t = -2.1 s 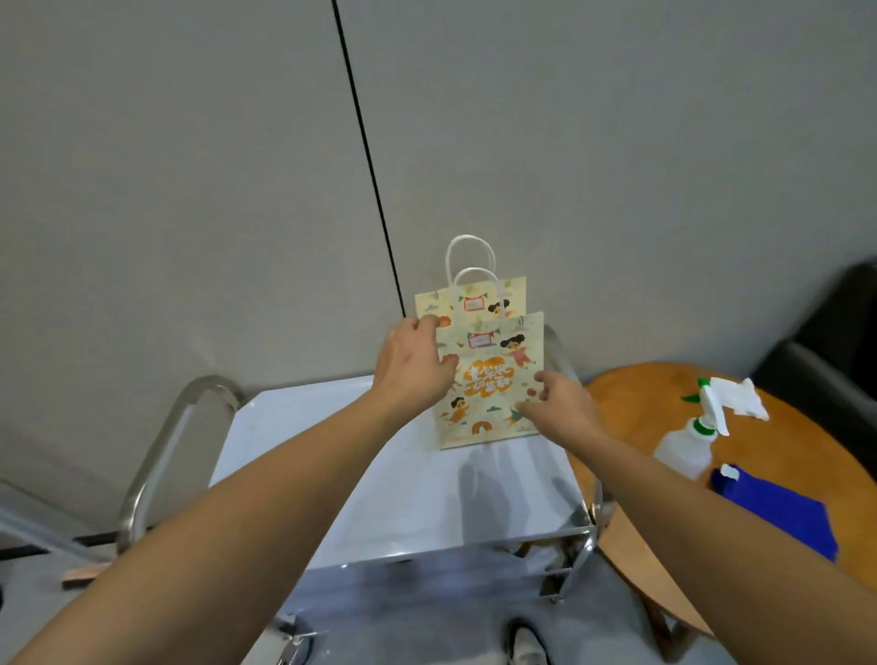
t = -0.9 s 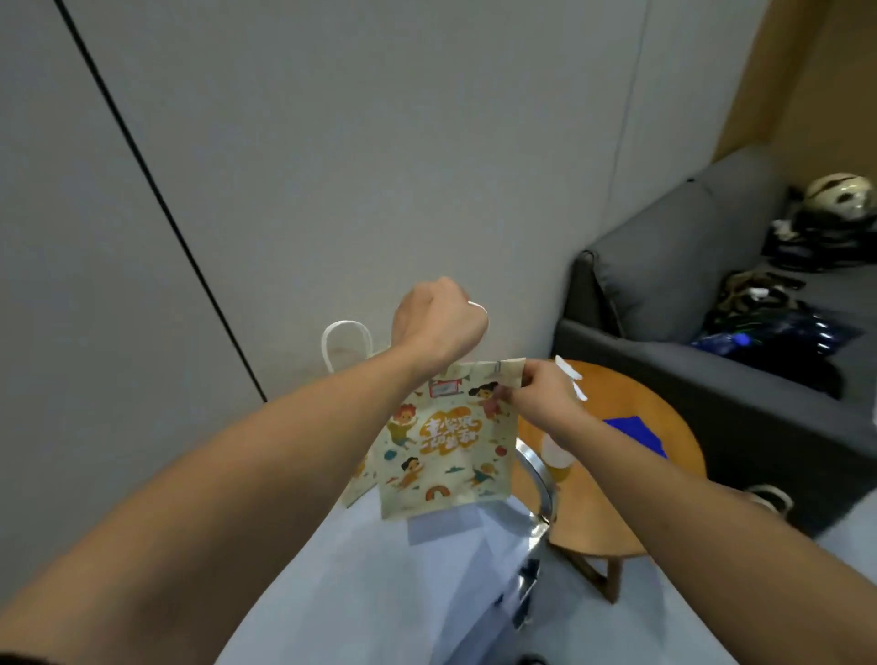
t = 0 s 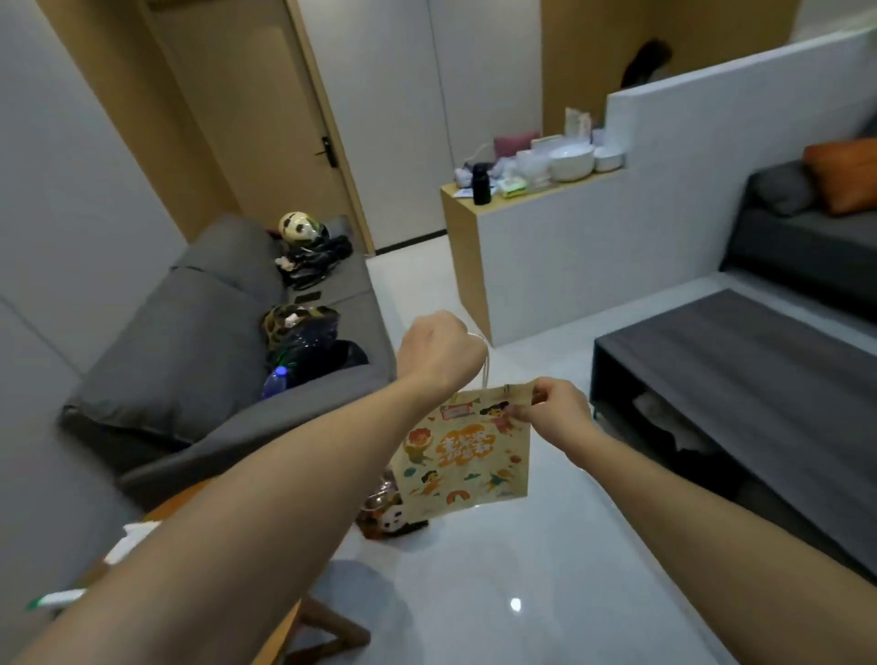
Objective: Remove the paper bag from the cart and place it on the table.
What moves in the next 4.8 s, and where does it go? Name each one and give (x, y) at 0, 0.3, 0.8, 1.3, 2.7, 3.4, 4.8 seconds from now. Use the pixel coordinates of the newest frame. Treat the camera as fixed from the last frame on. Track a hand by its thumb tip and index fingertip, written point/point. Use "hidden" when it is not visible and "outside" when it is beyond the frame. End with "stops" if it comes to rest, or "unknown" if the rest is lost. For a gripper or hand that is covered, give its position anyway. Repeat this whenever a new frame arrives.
yellow cartoon-print paper bag: (463, 450) (613, 423) (774, 413) (873, 418) outside outside outside
left hand: (464, 345)/(458, 356) (629, 326)/(623, 331) (843, 303)/(823, 306) outside outside outside outside
right hand: (506, 410)/(512, 403) (661, 397)/(668, 390) (866, 382)/(861, 376) outside outside outside outside

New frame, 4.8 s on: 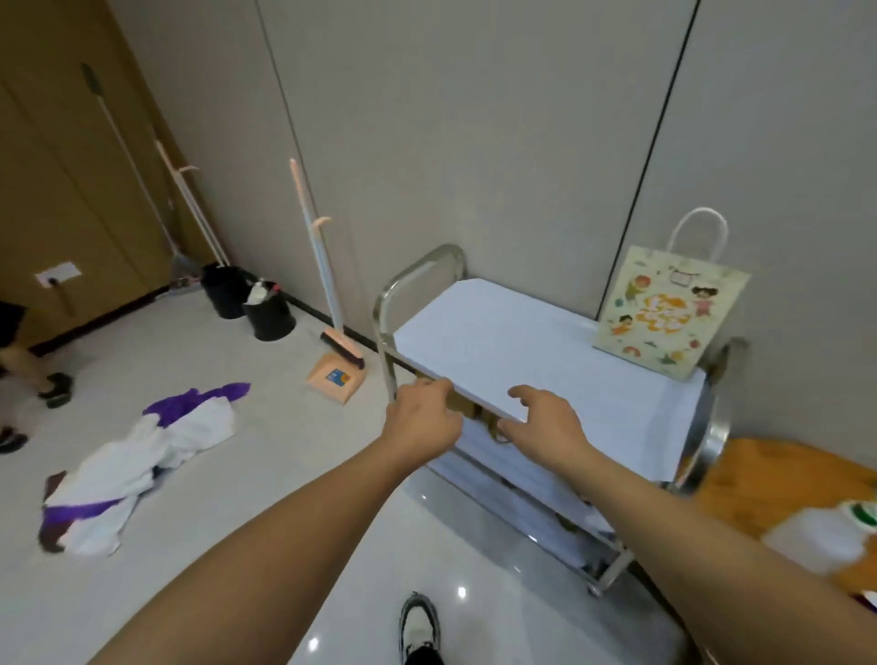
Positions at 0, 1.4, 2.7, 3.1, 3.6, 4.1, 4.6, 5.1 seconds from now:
yellow cartoon-print paper bag: (667, 313) (666, 262) outside hidden hidden hidden hidden hidden
left hand: (458, 414)/(449, 391) (580, 275)/(568, 264) outside unknown
right hand: (502, 420)/(512, 392) (627, 230)/(633, 242) outside unknown

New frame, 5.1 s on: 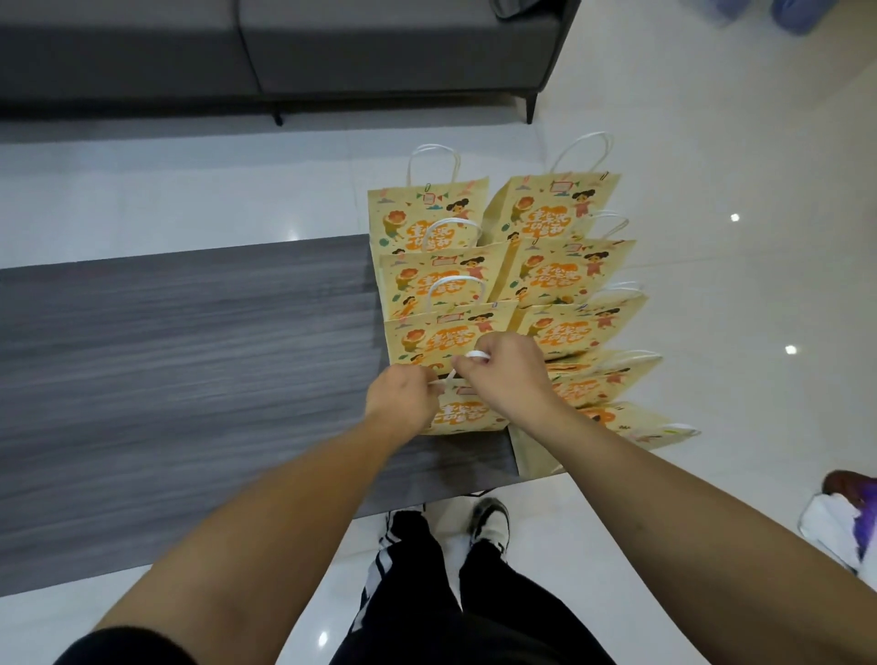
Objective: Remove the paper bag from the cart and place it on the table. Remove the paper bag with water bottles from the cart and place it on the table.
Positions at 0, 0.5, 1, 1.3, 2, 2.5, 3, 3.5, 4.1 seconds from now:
yellow cartoon-print paper bag: (462, 410) (466, 419) (450, 436) stops
left hand: (438, 378)/(434, 385) (434, 408)/(431, 401) (441, 508)/(401, 489) outside outside outside outside outside outside
right hand: (457, 353)/(488, 375) (457, 376)/(485, 390) (453, 462)/(431, 406) outside outside outside outside outside outside

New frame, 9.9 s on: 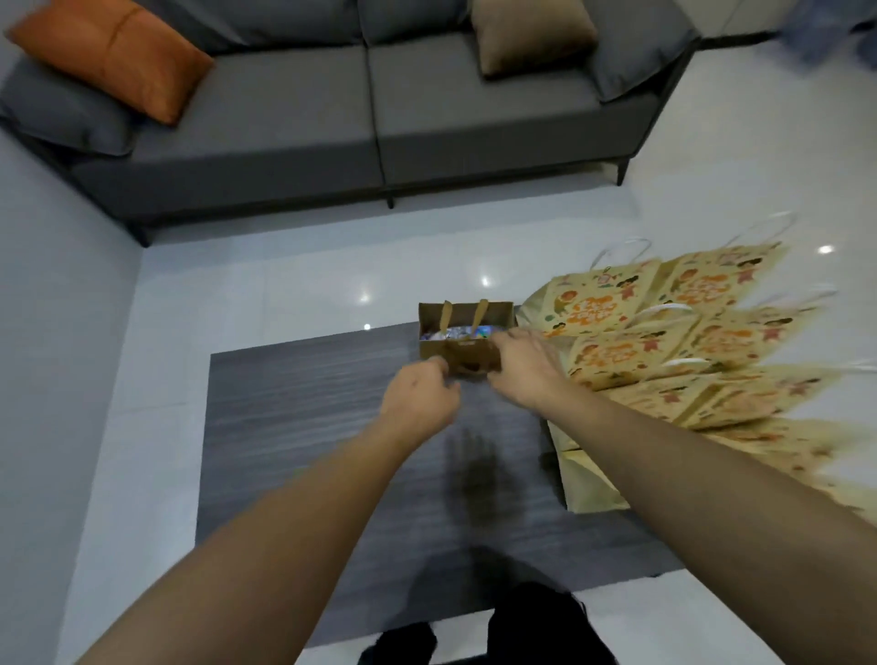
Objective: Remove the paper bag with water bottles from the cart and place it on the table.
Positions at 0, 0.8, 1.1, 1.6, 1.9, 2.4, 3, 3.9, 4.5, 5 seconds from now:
left hand: (455, 380)/(448, 375) outside outside unknown
right hand: (490, 373)/(489, 337) outside outside unknown

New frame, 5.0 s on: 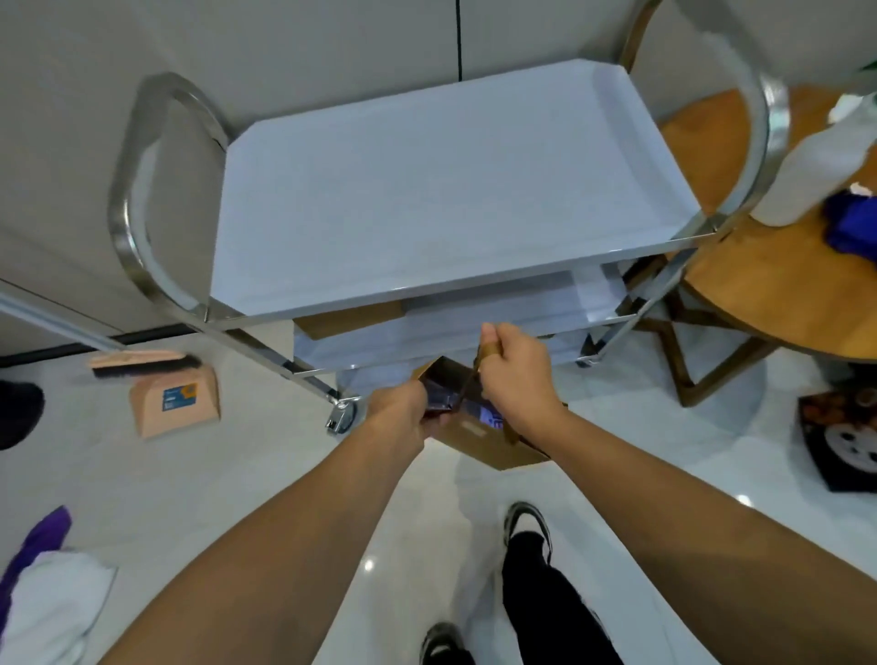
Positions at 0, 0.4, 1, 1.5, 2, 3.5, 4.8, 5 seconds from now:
brown paper bag with water bottles: (480, 418) (528, 556) outside hidden hidden hidden hidden hidden
left hand: (432, 399)/(436, 388) (428, 542)/(416, 547) unknown
right hand: (482, 325)/(487, 359) (496, 489)/(593, 534) unknown

